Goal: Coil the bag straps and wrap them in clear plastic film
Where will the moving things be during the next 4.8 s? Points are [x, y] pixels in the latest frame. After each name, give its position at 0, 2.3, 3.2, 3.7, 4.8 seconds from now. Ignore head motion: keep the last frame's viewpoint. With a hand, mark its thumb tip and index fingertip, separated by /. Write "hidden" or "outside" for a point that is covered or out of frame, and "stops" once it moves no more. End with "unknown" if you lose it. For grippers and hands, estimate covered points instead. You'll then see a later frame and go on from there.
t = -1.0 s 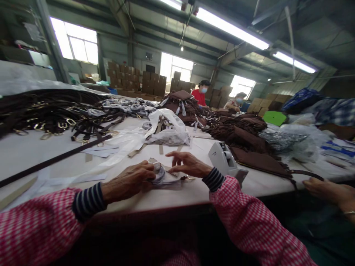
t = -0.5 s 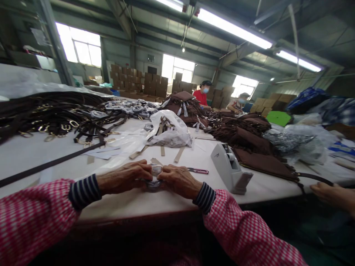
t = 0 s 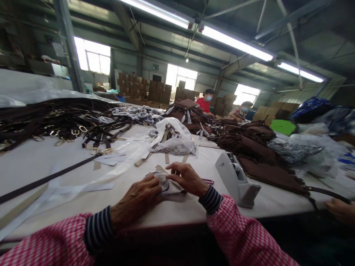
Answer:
plastic-sleeved bag strap: [165, 185] hidden [155, 165] [158, 167] [157, 183]
beige paper strip: hidden [169, 175] [162, 168] [163, 168] hidden
right hand: [164, 179]/[164, 176] [176, 168]/[173, 170] [167, 170]/[168, 177] [164, 170]/[166, 176] [165, 196]/[162, 195]

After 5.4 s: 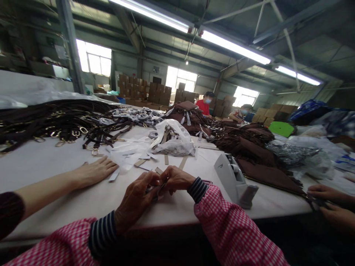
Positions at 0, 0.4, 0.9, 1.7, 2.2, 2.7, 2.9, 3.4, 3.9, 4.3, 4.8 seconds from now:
plastic-sleeved bag strap: [159, 188] [157, 187] [156, 190] [156, 185] [156, 186] [156, 186] [169, 163] [170, 165] [167, 161] [166, 158] [167, 156]
beige paper strip: hidden [160, 190] [161, 193] [161, 191] [161, 190] [157, 193] [171, 167] [172, 168] [168, 163] [168, 160] [168, 158]
left hand: [160, 186]/[159, 184] [163, 196]/[165, 194] [160, 196]/[167, 192] [159, 194]/[161, 198] [160, 196]/[158, 196] [155, 196]/[155, 191] [171, 173]/[168, 168] [172, 173]/[168, 169] [169, 165]/[166, 165] [170, 160]/[167, 164] [169, 160]/[166, 164]
right hand: [159, 196]/[162, 191] [160, 192]/[161, 191] [160, 189]/[160, 192] [163, 196]/[158, 197] [169, 207]/[158, 191] [225, 198]/[217, 190] [258, 181]/[257, 185] [253, 179]/[257, 186] [255, 191]/[258, 202] [218, 188]/[223, 198] [170, 157]/[174, 165]

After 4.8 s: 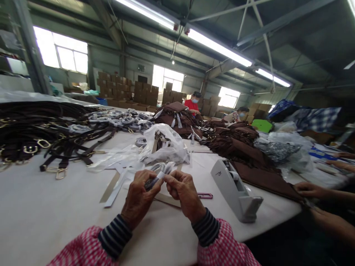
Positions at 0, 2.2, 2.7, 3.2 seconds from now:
plastic-sleeved bag strap: hidden [42, 130] [42, 130] [123, 136]
left hand: [162, 179]/[159, 182] [114, 148]/[110, 150] [110, 172]/[113, 166] [120, 140]/[124, 146]

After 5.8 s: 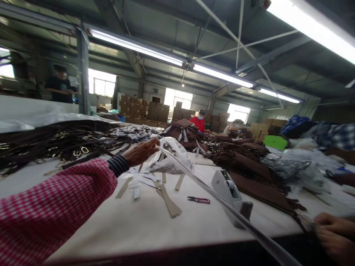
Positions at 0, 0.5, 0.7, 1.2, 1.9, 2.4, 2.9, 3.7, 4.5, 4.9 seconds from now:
plastic-sleeved bag strap: [214, 194] [221, 262] [222, 260] [203, 244] [203, 240] [205, 234] [201, 240] [187, 217] [186, 189] [201, 223]
left hand: [159, 148]/[159, 147] [206, 219]/[199, 228] [213, 246]/[216, 229] [185, 225]/[177, 228] [197, 229]/[189, 240] [170, 211]/[172, 207] [197, 244]/[185, 251] [173, 221]/[163, 237] [196, 164]/[198, 168] [189, 221]/[184, 242]

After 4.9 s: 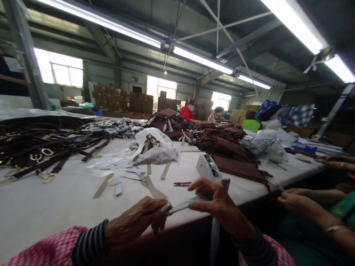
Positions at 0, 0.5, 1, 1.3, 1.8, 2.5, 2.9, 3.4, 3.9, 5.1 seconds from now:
plastic-sleeved bag strap: [180, 206] [169, 171] [172, 202] [162, 187] [162, 186] [162, 168] [163, 172] [153, 196] [148, 196] [142, 188]
left hand: [170, 206]/[167, 226] [172, 152]/[176, 160] [166, 206]/[163, 223] [166, 171]/[164, 197] [165, 190]/[163, 197] [162, 152]/[171, 158] [164, 180]/[163, 188] [153, 214]/[150, 204] [149, 198]/[138, 205] [139, 169]/[139, 188]
right hand: [188, 205]/[189, 193] [170, 192]/[166, 197] [187, 189]/[190, 175] [171, 183]/[166, 192] [181, 209]/[182, 190] [158, 193]/[155, 202] [158, 204]/[151, 209] [169, 202]/[169, 228] [168, 201]/[166, 193] [147, 190]/[146, 185]

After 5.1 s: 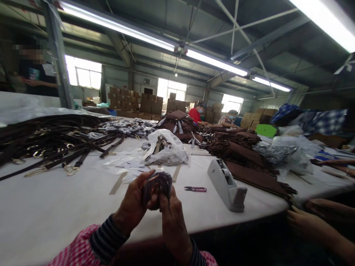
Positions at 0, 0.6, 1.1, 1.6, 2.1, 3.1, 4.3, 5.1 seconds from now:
plastic-sleeved bag strap: [157, 190] [155, 195] [147, 205] [151, 208] [151, 213] [131, 181] [151, 173] [153, 178]
left hand: [155, 171]/[154, 190] [153, 175]/[159, 194] [151, 199]/[147, 211] [144, 220]/[147, 220] [142, 218]/[144, 225] [140, 174]/[135, 185] [150, 166]/[154, 169] [154, 173]/[156, 180]
right hand: [162, 193]/[160, 187] [162, 195]/[157, 196] [161, 199]/[158, 199] [169, 228]/[166, 214] [167, 207]/[156, 206] [169, 181]/[171, 185] [162, 185]/[165, 194] [161, 178]/[159, 185]

